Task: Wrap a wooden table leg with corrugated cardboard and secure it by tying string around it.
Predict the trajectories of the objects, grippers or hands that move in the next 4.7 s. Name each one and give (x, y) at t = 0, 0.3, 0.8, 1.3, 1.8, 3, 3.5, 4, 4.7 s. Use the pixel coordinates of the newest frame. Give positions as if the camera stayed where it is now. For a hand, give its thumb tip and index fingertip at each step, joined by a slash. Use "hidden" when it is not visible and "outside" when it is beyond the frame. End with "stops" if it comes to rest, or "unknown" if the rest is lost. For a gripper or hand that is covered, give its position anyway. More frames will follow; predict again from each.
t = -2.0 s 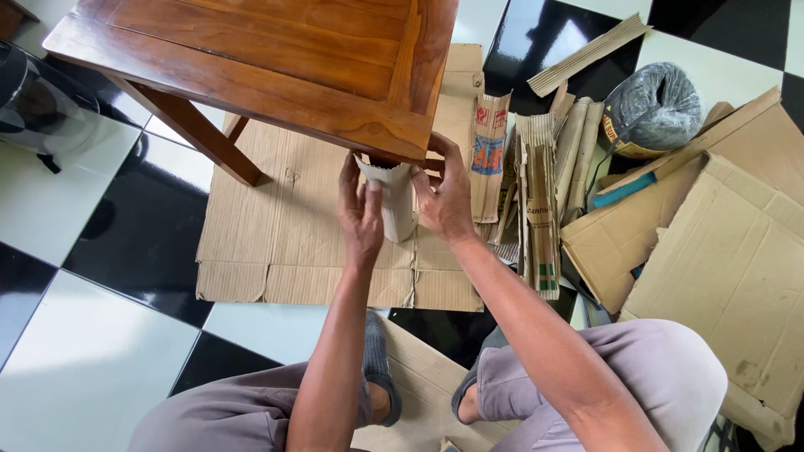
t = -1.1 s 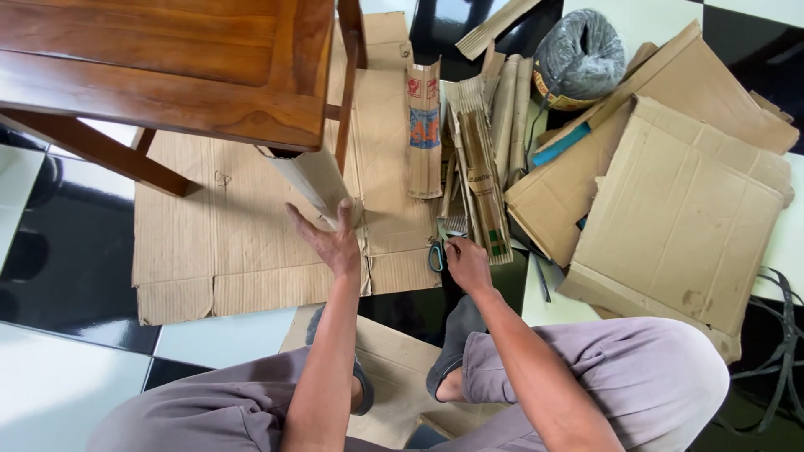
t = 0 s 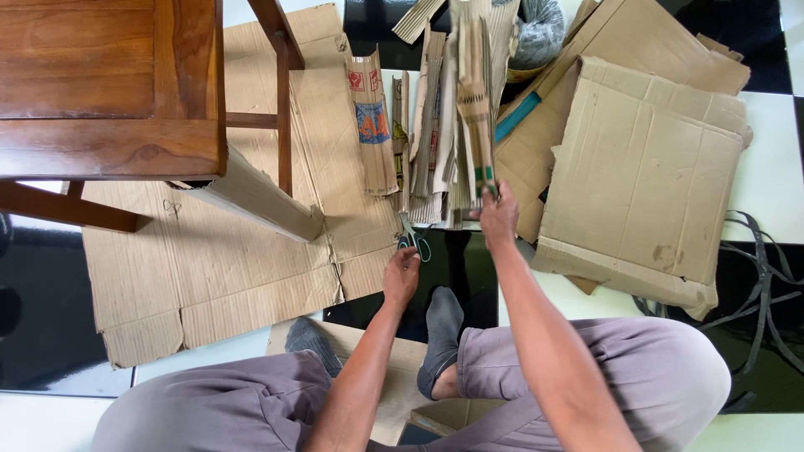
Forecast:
bundle of cardboard strips: (477, 100) (459, 82) (439, 81) stops
dark plastic string: hidden hidden (439, 237) (392, 232) (374, 225) (443, 251) (400, 252) (365, 258) (372, 257)
left hand: (417, 257)/(416, 251) (424, 257)/(425, 243) (430, 249)/(431, 245) (377, 215)/(374, 209) (384, 228)/(372, 216) (453, 246)/(442, 240) (393, 239)/(390, 239) (356, 241)/(355, 239) (367, 251)/(363, 247)
right hand: (485, 187)/(486, 180) (471, 164)/(493, 150) (485, 238)/(493, 214) (403, 254)/(405, 258) (386, 249)/(387, 254) (449, 240)/(450, 241) (400, 246)/(400, 242) (367, 255)/(367, 255) (372, 250)/(371, 251)

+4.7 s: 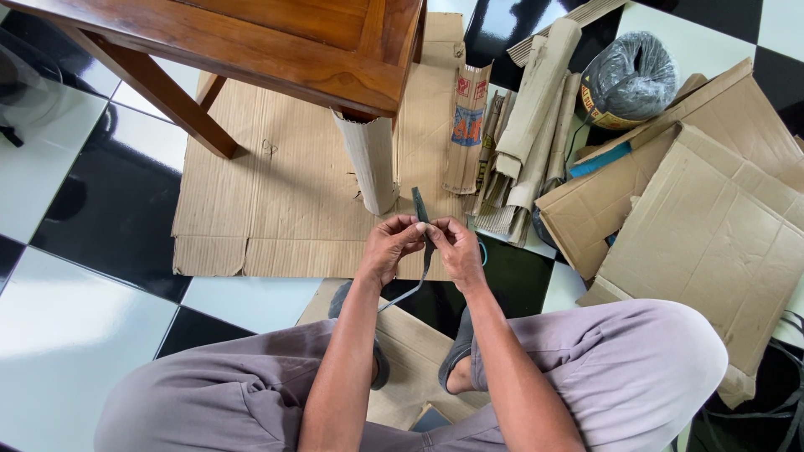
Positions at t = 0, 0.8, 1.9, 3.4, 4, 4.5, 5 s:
dark plastic string: (426, 234) (423, 231) (421, 227) (423, 223) (427, 228) (279, 231) (389, 233)
thin dark plastic string strand: hidden hidden hidden hidden hidden (452, 253) (433, 249)
left hand: (424, 226)/(419, 223) (421, 219)/(416, 221) (419, 223)/(419, 223) (424, 231)/(418, 216) (418, 227)/(407, 212) (252, 220)/(242, 212) (391, 229)/(385, 224)
right hand: (428, 226)/(426, 228) (427, 224)/(426, 224) (429, 229)/(427, 231) (429, 230)/(428, 233) (456, 229)/(450, 230) (501, 240)/(501, 239) (435, 239)/(436, 240)

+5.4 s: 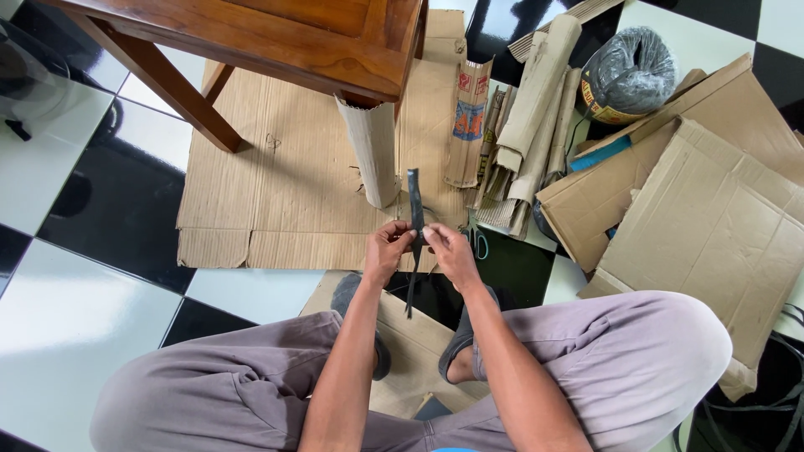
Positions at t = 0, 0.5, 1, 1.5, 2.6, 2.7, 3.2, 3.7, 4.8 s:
dark plastic string: (417, 232) (421, 226) (423, 222) (437, 222) (458, 221) (456, 219) (427, 216) (423, 216) (429, 214)
long dark plastic string strand: hidden hidden hidden hidden (404, 242) (400, 245) (409, 286) stops
left hand: (414, 232)/(414, 227) (414, 227)/(415, 221) (416, 230)/(409, 214) (415, 222)/(404, 211) (408, 242)/(405, 234) (414, 232)/(408, 228) (430, 227)/(427, 227) (417, 222)/(415, 222) (400, 216)/(404, 217)
right hand: (426, 230)/(422, 228) (425, 232)/(423, 235) (424, 233)/(424, 234) (442, 228)/(441, 229) (458, 209)/(458, 210) (455, 208)/(457, 210) (442, 216)/(441, 218) (432, 229)/(432, 230) (436, 231)/(435, 220)

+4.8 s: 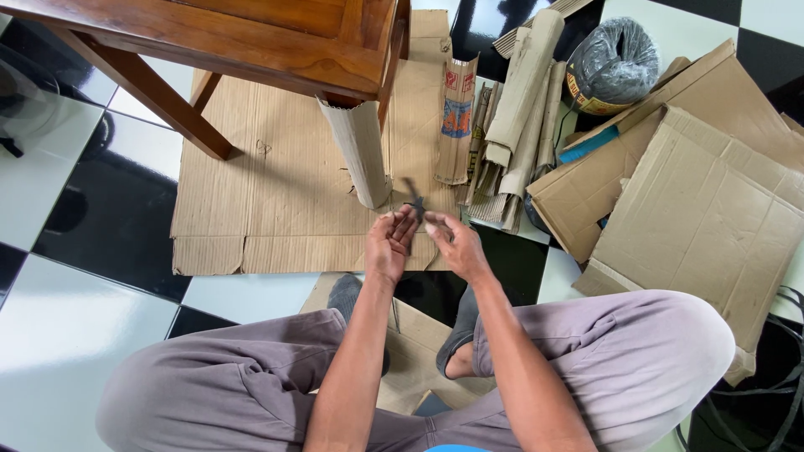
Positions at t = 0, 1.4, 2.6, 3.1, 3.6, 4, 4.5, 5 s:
corrugated cardboard sleeve: (359, 151) (359, 151) (359, 151) (359, 151) (359, 151) (341, 128) (339, 136) (334, 140)
dark plastic string: (420, 211) (417, 210) (545, 168) (412, 215) (465, 169) (368, 120) (355, 114) (301, 106)
left hand: (391, 215)/(395, 216) (401, 219)/(402, 222) (420, 318)/(419, 319) (418, 219)/(416, 203) (327, 178)/(308, 172) (369, 125)/(328, 104) (363, 138)/(322, 96) (303, 104)/(303, 103)
right hand: (426, 227)/(425, 216) (426, 223)/(424, 222) (549, 173)/(546, 173) (418, 219)/(417, 214) (468, 177)/(466, 182) (363, 118)/(363, 117) (315, 123)/(341, 98) (317, 132)/(339, 105)

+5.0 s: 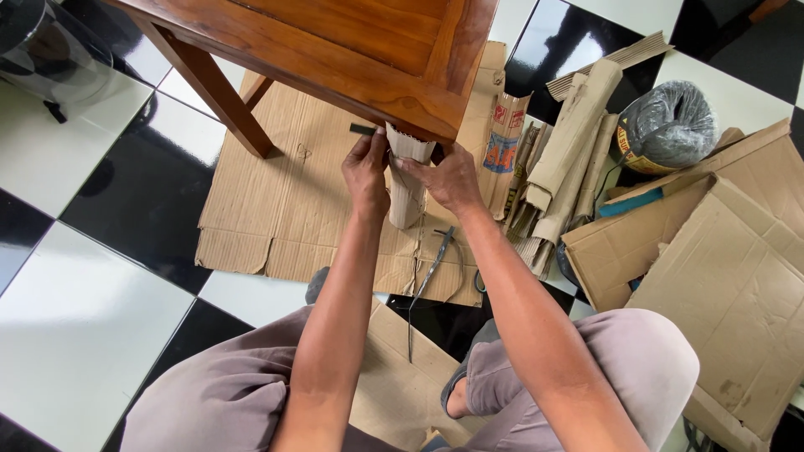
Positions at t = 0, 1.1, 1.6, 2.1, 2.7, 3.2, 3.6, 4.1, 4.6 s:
dark plastic string: (379, 136) (404, 170) (402, 173) (403, 176) (405, 172) (403, 171) (402, 171) (404, 164) (405, 159)
left hand: (380, 133)/(379, 131) (400, 170)/(395, 169) (407, 191)/(399, 188) (409, 191)/(400, 184) (403, 196)/(400, 186) (403, 190)/(400, 191) (399, 190)/(398, 197) (375, 243)/(372, 249) (403, 165)/(404, 168)
right hand: (393, 165)/(417, 141) (417, 172)/(415, 172) (408, 168)/(414, 172) (409, 166)/(428, 172) (403, 173)/(402, 180) (410, 181)/(404, 172) (411, 178)/(404, 179) (411, 174)/(412, 178) (411, 171)/(413, 176)

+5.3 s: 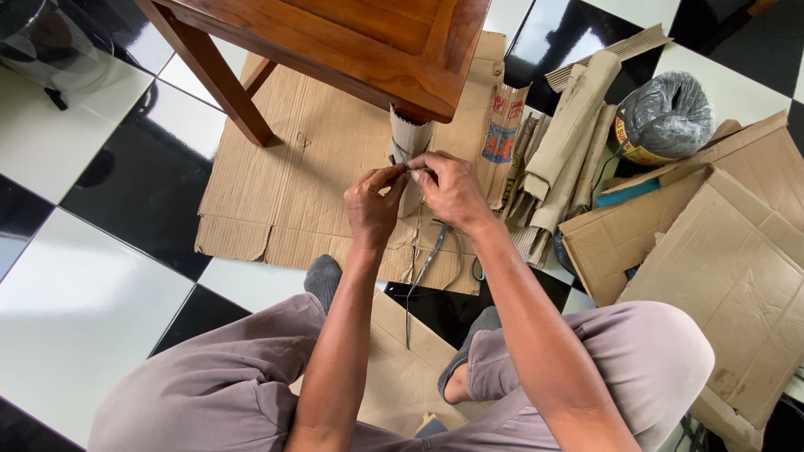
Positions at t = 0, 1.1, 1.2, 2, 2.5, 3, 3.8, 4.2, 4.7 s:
dark plastic string: (403, 159) (409, 153) (411, 156) (424, 154) (426, 159) (433, 160) (432, 149) stops
left hand: (408, 177)/(406, 168) (397, 172)/(398, 175) (402, 174)/(402, 176) (423, 156)/(417, 163) (414, 159)/(426, 157) stops
right hand: (416, 174)/(409, 170) (438, 149)/(439, 155) (431, 163)/(430, 159) (423, 162)/(418, 160) (426, 163)/(421, 159) (428, 160)/(428, 160) (425, 166)/(424, 157) (431, 160)/(428, 157) (424, 165)/(424, 158)

